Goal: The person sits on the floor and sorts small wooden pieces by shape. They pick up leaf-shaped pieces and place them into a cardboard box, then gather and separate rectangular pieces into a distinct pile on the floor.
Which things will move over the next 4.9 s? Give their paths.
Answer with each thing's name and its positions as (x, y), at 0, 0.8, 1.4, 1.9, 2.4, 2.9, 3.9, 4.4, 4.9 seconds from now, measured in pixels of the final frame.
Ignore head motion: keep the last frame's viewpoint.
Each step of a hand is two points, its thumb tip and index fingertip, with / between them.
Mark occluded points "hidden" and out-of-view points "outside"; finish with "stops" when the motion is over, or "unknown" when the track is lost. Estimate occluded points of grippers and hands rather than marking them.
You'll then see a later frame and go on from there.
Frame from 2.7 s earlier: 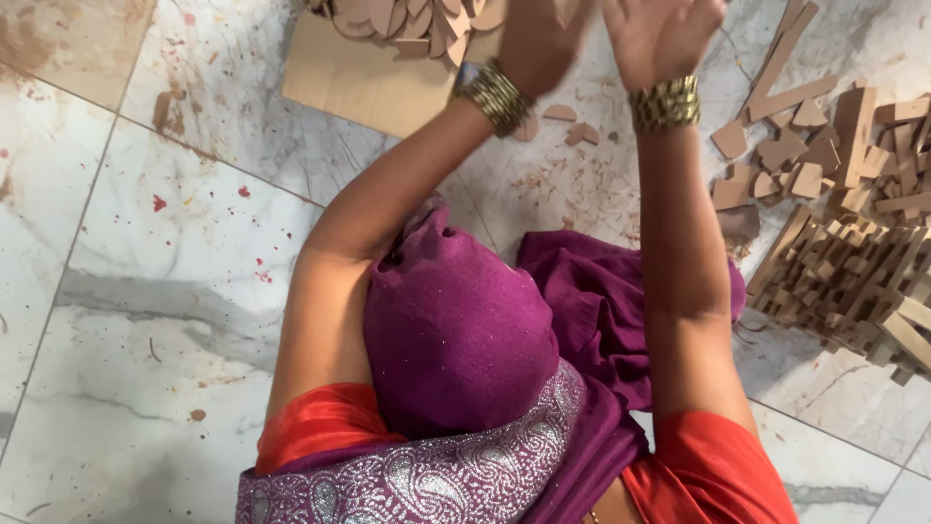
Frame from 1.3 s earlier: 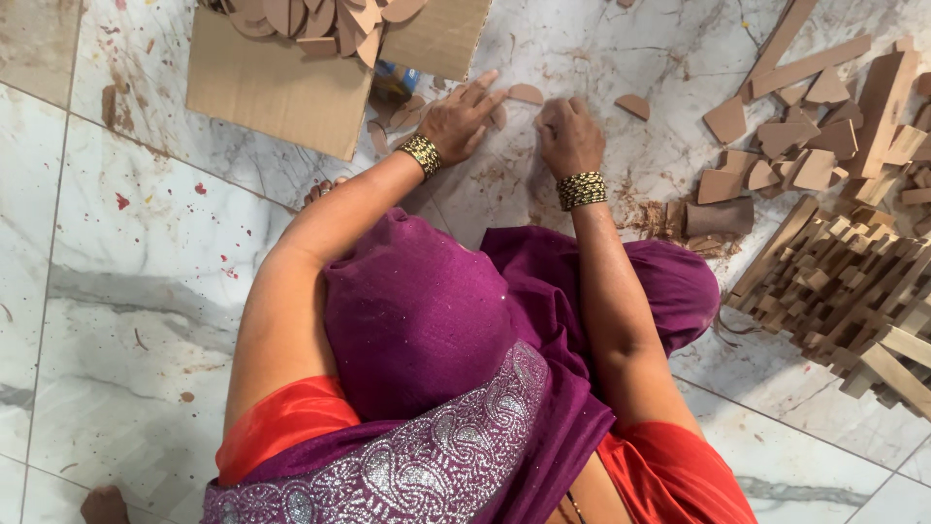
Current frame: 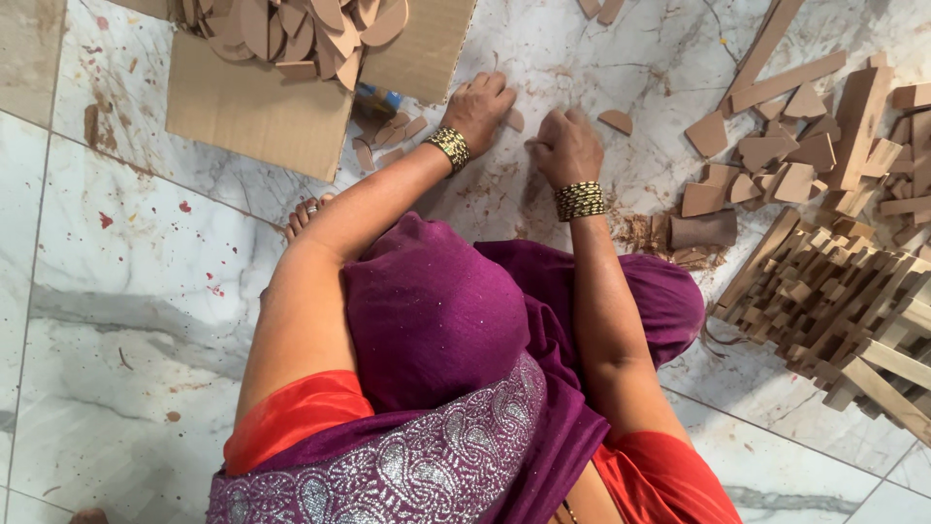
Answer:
half-round wooden piece: (615, 121) (588, 135) (571, 134) (567, 115) (561, 116) hidden hidden hidden hidden
leaf-shaped wooden piece: (514, 119) (514, 119) (514, 119) (514, 119) (488, 127) hidden hidden hidden hidden
left hand: (498, 113)/(508, 99) (457, 84)/(471, 84) (480, 114)/(470, 100) (473, 98)/(468, 90) (475, 126)/(477, 114) (514, 146)/(514, 120) unknown
right hand: (531, 140)/(548, 135) (585, 116)/(598, 116) (567, 102)/(559, 98) (589, 90)/(574, 93) (577, 92)/(564, 94) (515, 142)/(512, 141) outside unknown

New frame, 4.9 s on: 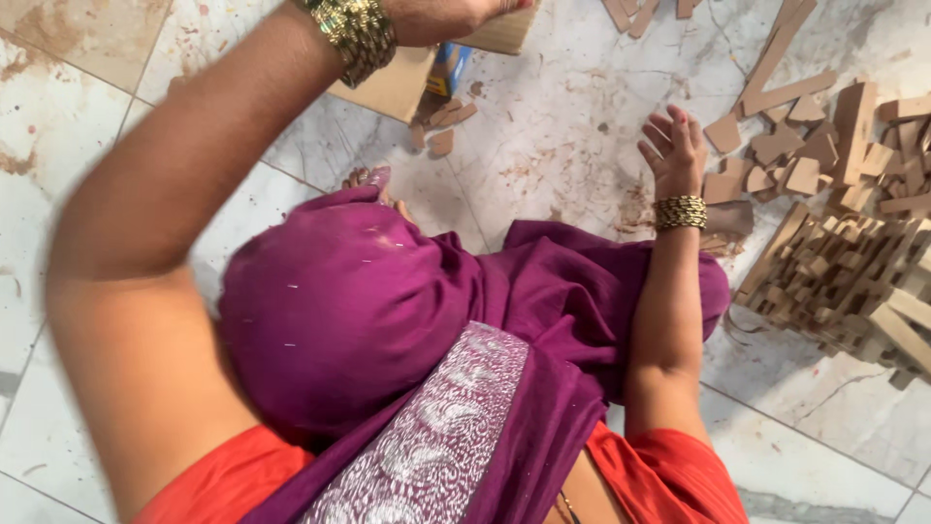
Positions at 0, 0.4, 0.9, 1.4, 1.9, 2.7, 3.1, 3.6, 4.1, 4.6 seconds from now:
bunch of small wooden pieces: (441, 125) (441, 125) (455, 120) (501, 134) (556, 105) (556, 133) stops
left hand: (511, 0)/(500, 11) (465, 191)/(463, 159) (457, 107)/(428, 107) (508, 185)/(475, 118) (560, 156)/(543, 88) (562, 89)/(536, 25) (540, 111)/(536, 71) (540, 115)/(546, 86) (577, 99)/(572, 91) (546, 93)/(542, 77)
right hand: (685, 115)/(671, 106) (649, 82)/(636, 78) (638, 87)/(626, 87) (622, 83)/(613, 82) (606, 86)/(599, 87) (602, 94)/(593, 91) (586, 100)/(589, 92) (569, 123)/(576, 108) (620, 87)/(627, 78) (557, 132)/(567, 122)

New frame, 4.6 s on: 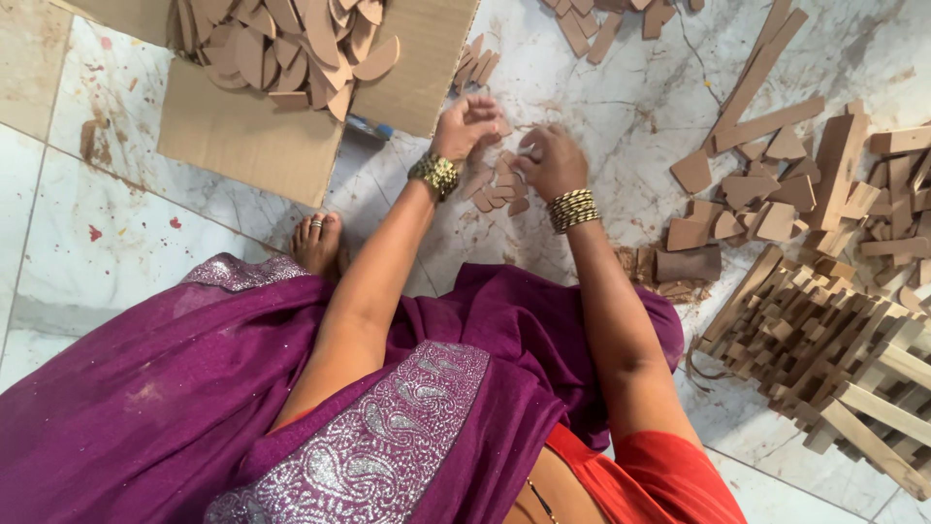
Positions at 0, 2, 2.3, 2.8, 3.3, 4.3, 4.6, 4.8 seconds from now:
left hand: (501, 120)/(497, 99) (462, 29)/outside (523, 157)/(537, 132) (499, 136)/(505, 123) (503, 137)/(495, 127) (481, 166)/(477, 159) stops
right hand: (516, 160)/(527, 148) (568, 116)/(571, 117) (555, 134)/(565, 142) (506, 176)/(514, 169) (512, 177)/(511, 164) (529, 150)/(529, 145) (526, 174)/(531, 163) (519, 186)/(526, 173)

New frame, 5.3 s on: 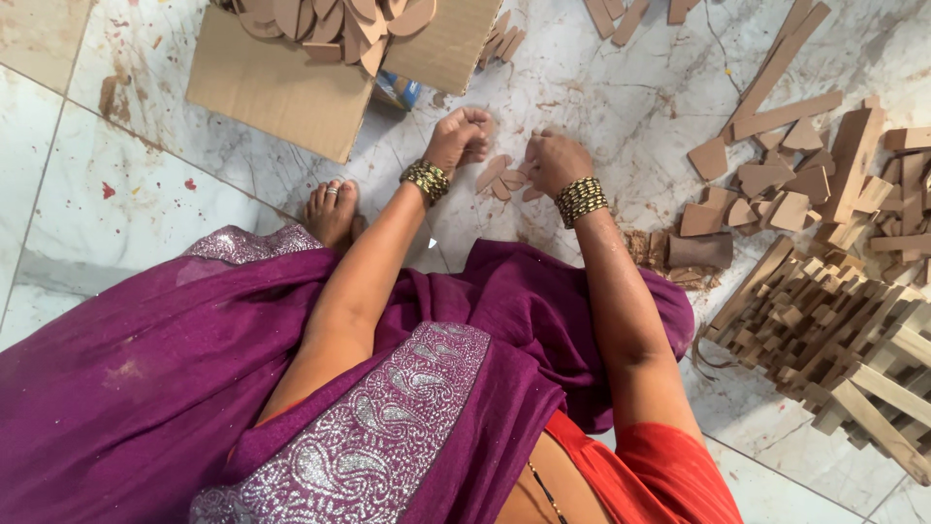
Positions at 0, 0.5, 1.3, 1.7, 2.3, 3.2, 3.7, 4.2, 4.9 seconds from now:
left hand: (485, 129)/(490, 119) (509, 151)/(496, 143) (488, 110)/(488, 123) (484, 119)/(487, 118) (490, 111)/(491, 113) (527, 154)/(540, 145) outside unknown
right hand: (535, 172)/(533, 163) (568, 124)/(550, 111) (554, 132)/(542, 114) (542, 165)/(538, 151) (572, 120)/(569, 111) (579, 134)/(586, 126) outside outside (527, 163)/(529, 149)

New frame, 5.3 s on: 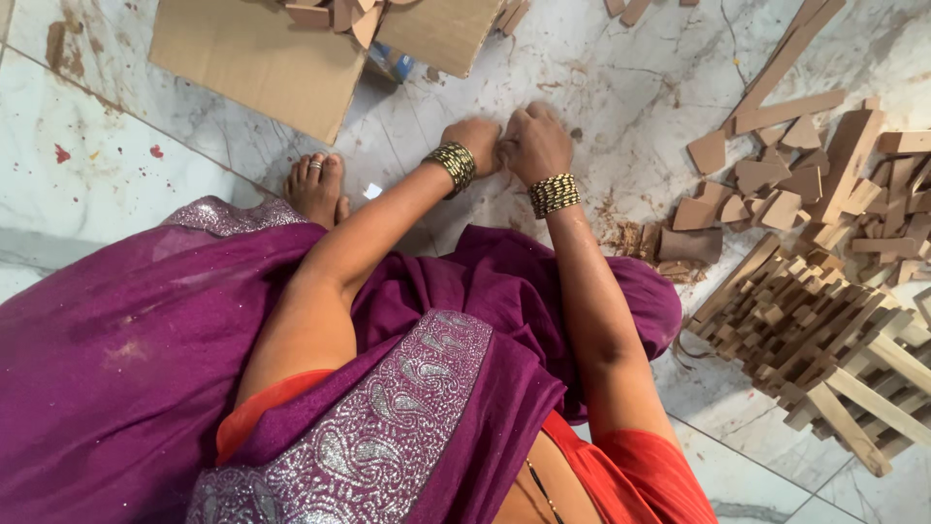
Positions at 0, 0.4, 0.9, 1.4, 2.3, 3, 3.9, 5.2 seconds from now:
bunch of small wooden pieces: (517, 173) (525, 176) (525, 176) (525, 176) (525, 176) (534, 178) (491, 131) hidden
left hand: (501, 153)/(491, 145) (504, 141)/(487, 120) (497, 146)/(494, 123) (515, 140)/(497, 132) (507, 127)/(515, 127) (541, 162)/(542, 155) (493, 90)/(512, 101) (427, 121)/(449, 109)
right hand: (508, 146)/(515, 137) (582, 100)/(581, 101) (521, 167)/(526, 158) (548, 135)/(552, 134) (615, 113)/(611, 92) (602, 111)/(597, 85) (521, 197)/(536, 163) (663, 127)/(672, 114)

